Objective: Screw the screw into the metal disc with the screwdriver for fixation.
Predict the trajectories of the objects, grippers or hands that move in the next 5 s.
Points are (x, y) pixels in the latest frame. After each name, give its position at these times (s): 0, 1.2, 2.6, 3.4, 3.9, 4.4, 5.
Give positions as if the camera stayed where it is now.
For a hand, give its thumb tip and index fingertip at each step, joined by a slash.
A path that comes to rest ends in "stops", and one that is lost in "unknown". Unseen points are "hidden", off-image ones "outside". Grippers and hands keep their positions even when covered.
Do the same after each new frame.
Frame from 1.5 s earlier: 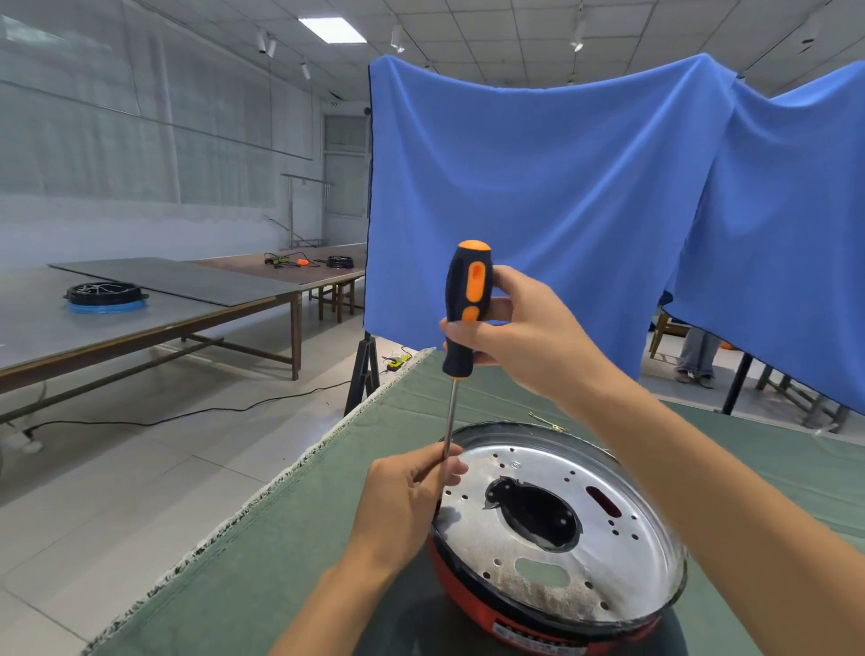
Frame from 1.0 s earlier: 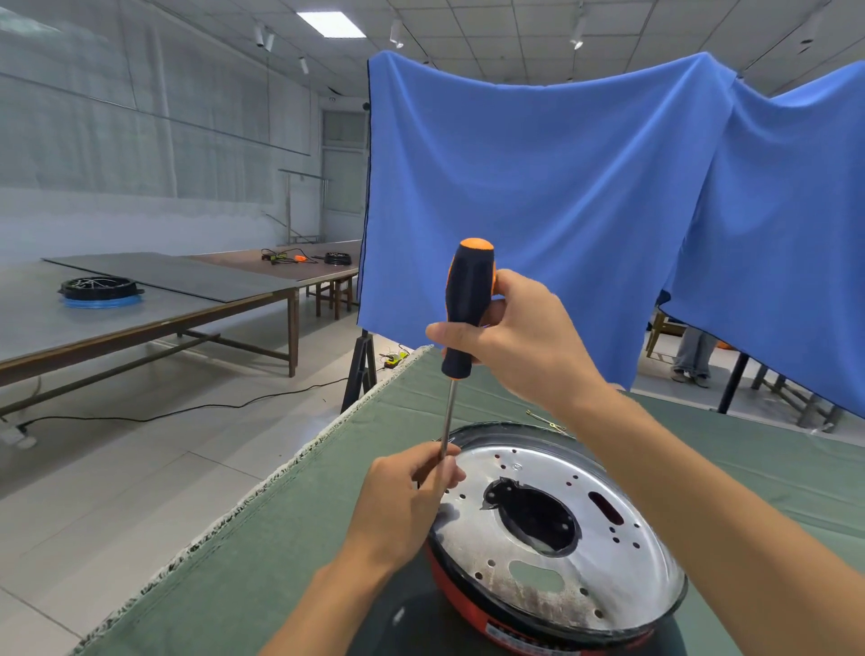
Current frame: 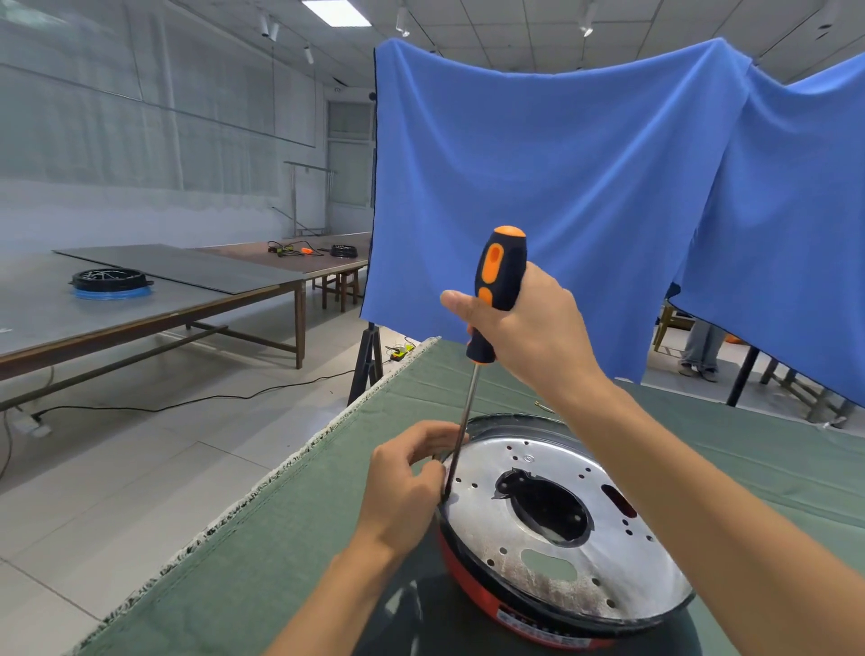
black and orange screwdriver: (482, 346) (476, 351) (570, 424) (568, 441) (564, 447) (566, 444) (603, 399)
left hand: (435, 470)/(469, 436) (445, 465)/(451, 434) (419, 432)/(432, 458) (447, 435)/(446, 441) (432, 437)/(432, 429) (424, 432)/(422, 434) (480, 402)/(487, 397)
right hand: (442, 293)/(486, 305) (454, 318)/(472, 328) (557, 432)/(545, 410) (556, 452)/(544, 426) (557, 463)/(542, 433) (556, 458)/(543, 430) (598, 394)/(608, 389)

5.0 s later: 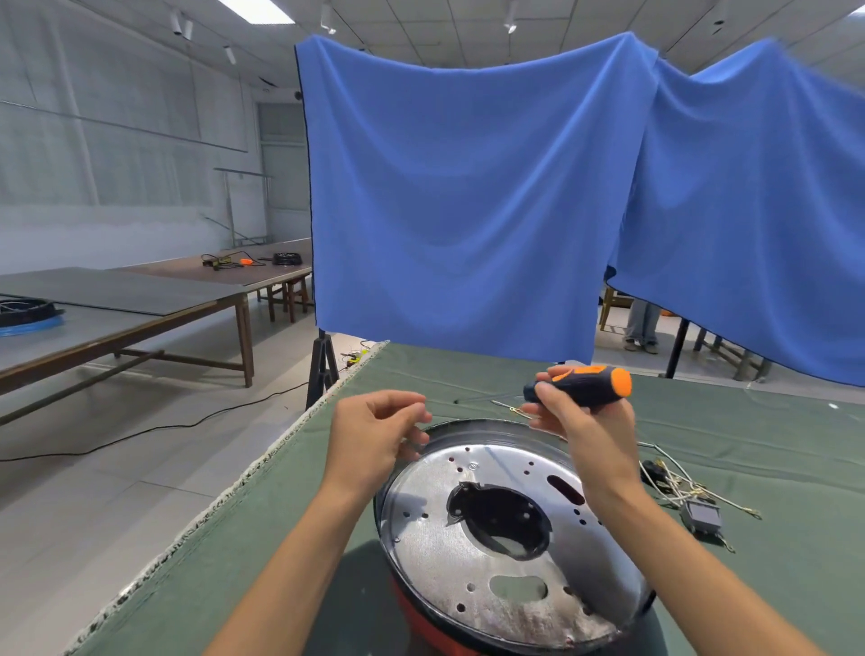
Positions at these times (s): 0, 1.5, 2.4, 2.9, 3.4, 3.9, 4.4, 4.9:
black and orange screwdriver: (543, 392) (596, 415) (598, 416) (595, 416) (589, 414) (579, 411) (589, 398) (572, 386)
perforated metal disc with red and black base: (511, 537) (511, 537) (511, 537) (511, 537) (511, 537) (511, 537) (513, 546) (509, 569)
small screw: hidden (430, 432) (430, 432) (430, 437) (425, 439) (417, 441) (440, 402) (409, 411)
left hand: (422, 409)/(428, 403) (422, 442)/(431, 432) (416, 442)/(428, 423) (419, 446)/(430, 423) (418, 442)/(429, 425) (421, 446)/(434, 402) (391, 459)/(399, 465) (391, 489)/(391, 502)
right hand: (538, 388)/(546, 381) (621, 388)/(615, 403) (623, 389)/(615, 405) (620, 389)/(613, 406) (614, 383)/(610, 399) (599, 381)/(595, 395) (611, 375)/(611, 387) (595, 357)/(593, 371)

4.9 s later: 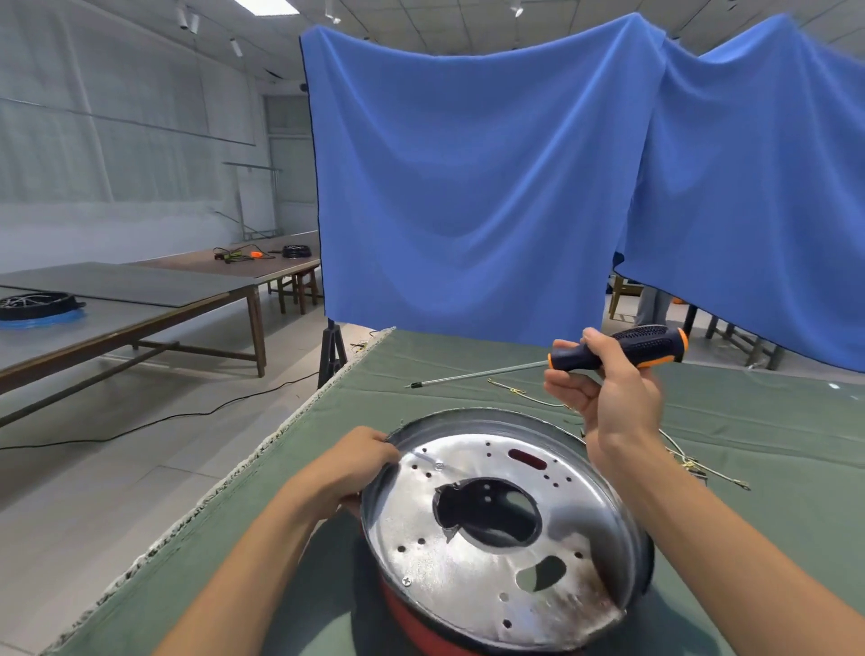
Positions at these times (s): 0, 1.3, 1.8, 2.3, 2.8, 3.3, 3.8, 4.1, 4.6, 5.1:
black and orange screwdriver: (561, 360) (588, 341) (596, 348) (609, 373) (599, 379) stops
perforated metal disc with red and black base: (503, 530) (533, 521) (571, 521) (570, 533) (569, 536) stops
small screw: (408, 385) (420, 345) (427, 372) (452, 396) (447, 410) (442, 414) stops
left hand: (393, 458)/(393, 470) (428, 434)/(421, 442) (468, 470)/(463, 497) (445, 443)/(436, 482) (443, 434)/(443, 481) (432, 447)/(443, 477) (432, 451)/(446, 471) (434, 452)/(449, 467) (433, 451)/(449, 466) (440, 461)/(451, 472)
right hand: (583, 332)/(581, 346) (617, 316)/(615, 326) (622, 317)/(619, 330) (633, 344)/(632, 357) (623, 347)/(623, 359) (617, 347)/(612, 361) (619, 346)/(615, 360) (618, 346)/(613, 362) (622, 348)/(615, 363) (621, 349)/(621, 364)

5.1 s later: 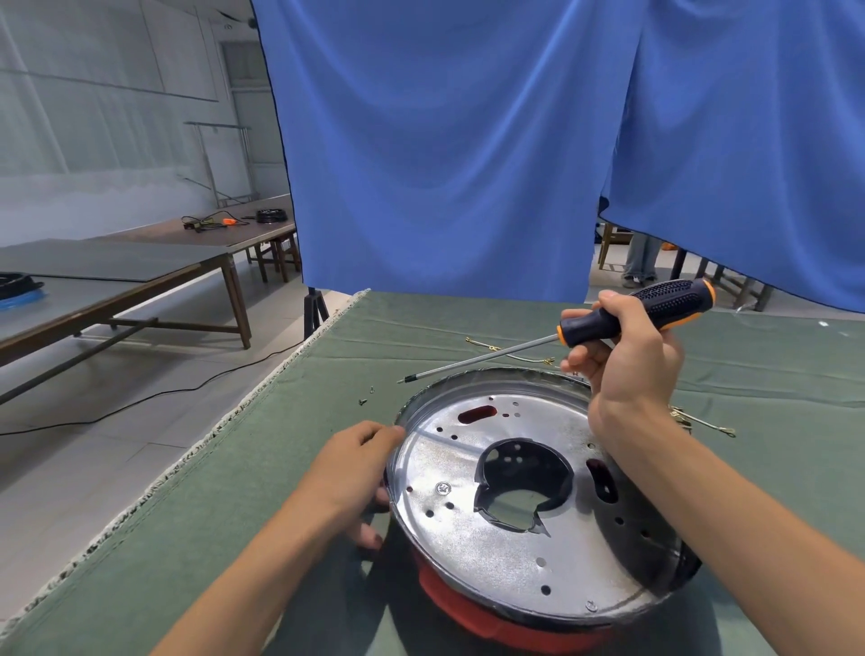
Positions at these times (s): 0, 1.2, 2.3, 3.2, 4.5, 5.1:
black and orange screwdriver: (570, 333) (574, 314) (527, 305) (446, 297) (427, 293) (441, 293)
perforated metal disc with red and black base: (538, 506) (548, 487) (546, 484) (546, 483) (546, 473) (547, 472)
small screw: (401, 381) (420, 425) (413, 459) (411, 459) (397, 461) hidden
left hand: (403, 430)/(416, 441) (409, 427)/(417, 450) (413, 425)/(422, 445) (412, 425)/(418, 450) (408, 422)/(404, 455) (458, 382)/(450, 368)
right hand: (597, 295)/(597, 313) (590, 264)/(592, 287) (528, 251)/(530, 280) (395, 266)/(452, 265) (402, 256)/(414, 261) (384, 231)/(451, 243)

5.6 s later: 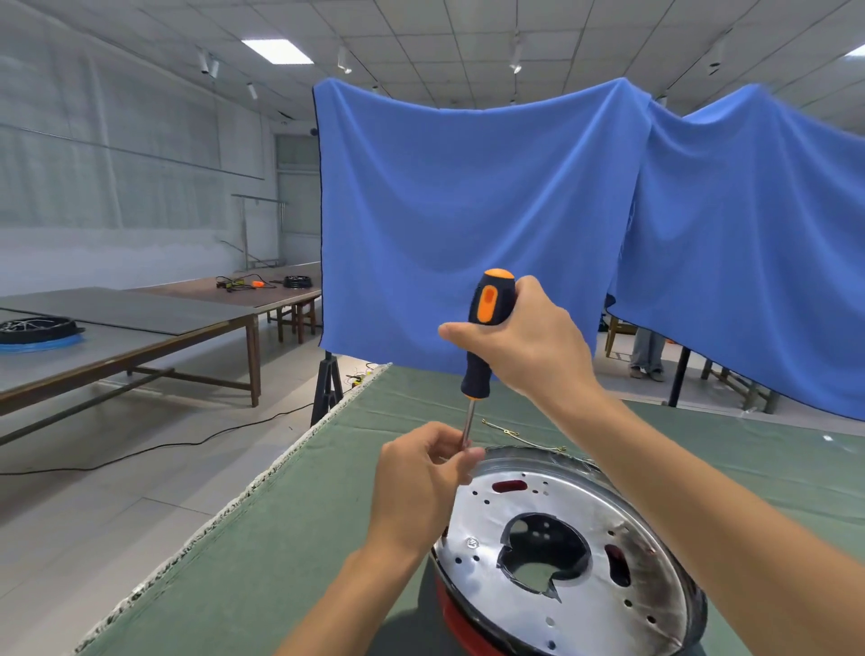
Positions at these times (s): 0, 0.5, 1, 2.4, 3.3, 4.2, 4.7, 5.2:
black and orange screwdriver: (476, 385) (476, 388) (463, 383) (475, 395) (472, 392) (470, 401) (459, 404) (494, 390)
small screw: hidden (443, 541) (441, 536) (443, 544) (437, 544) (436, 555) (431, 558) (440, 543)
left hand: (482, 450)/(477, 448) (476, 458)/(483, 448) (460, 463)/(466, 462) (424, 498)/(445, 473) (430, 495)/(447, 473) (428, 499)/(443, 475) (428, 496)/(444, 473) (440, 492)/(450, 470)
right hand: (443, 323)/(498, 315) (436, 305)/(493, 307) (443, 317)/(470, 282) (447, 328)/(491, 326) (461, 341)/(472, 325) (448, 340)/(483, 326) (437, 327)/(482, 325) (488, 304)/(515, 304)

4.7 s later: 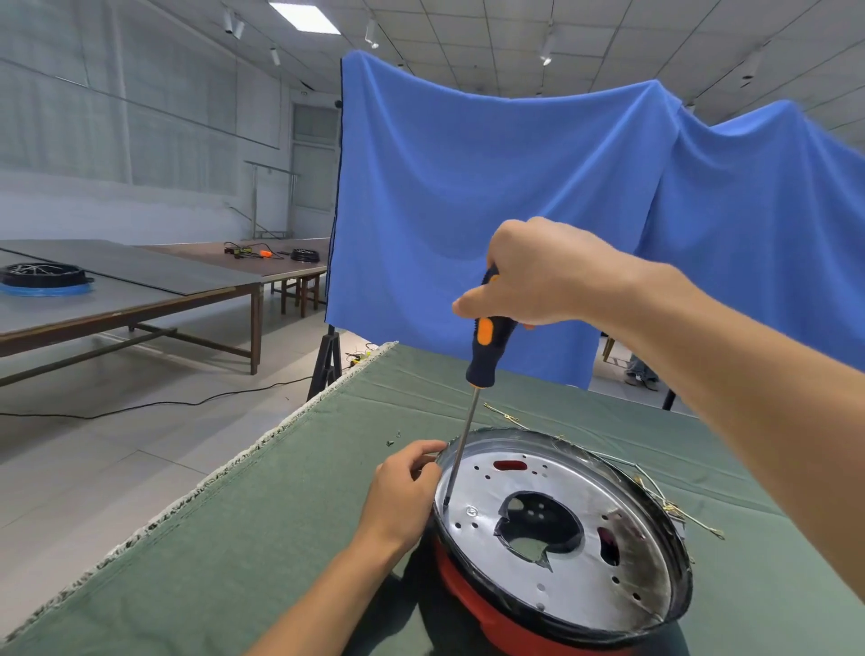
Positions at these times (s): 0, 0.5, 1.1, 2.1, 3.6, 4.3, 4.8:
black and orange screwdriver: (481, 375) (514, 366) (503, 359) (506, 439) (499, 463) stops
perforated metal disc with red and black base: (560, 542) (565, 536) (559, 538) (572, 551) stops
small screw: (445, 511) (451, 501) (449, 507) (461, 529) stops
small screw: (389, 442) (389, 442) (389, 442) (389, 442) (388, 401) (378, 407) (384, 402)
left hand: (434, 464)/(451, 444) (447, 460)/(458, 442) (442, 472)/(463, 459) (451, 468)/(445, 497) (383, 408)/(393, 411) (374, 407)/(386, 407) (381, 399)/(393, 403)
right hand: (467, 300)/(511, 302) (517, 283)/(542, 287) (481, 270)/(502, 281) (536, 454)/(539, 426) (492, 466)/(521, 479) (491, 470)/(510, 478) (497, 469)/(517, 494)

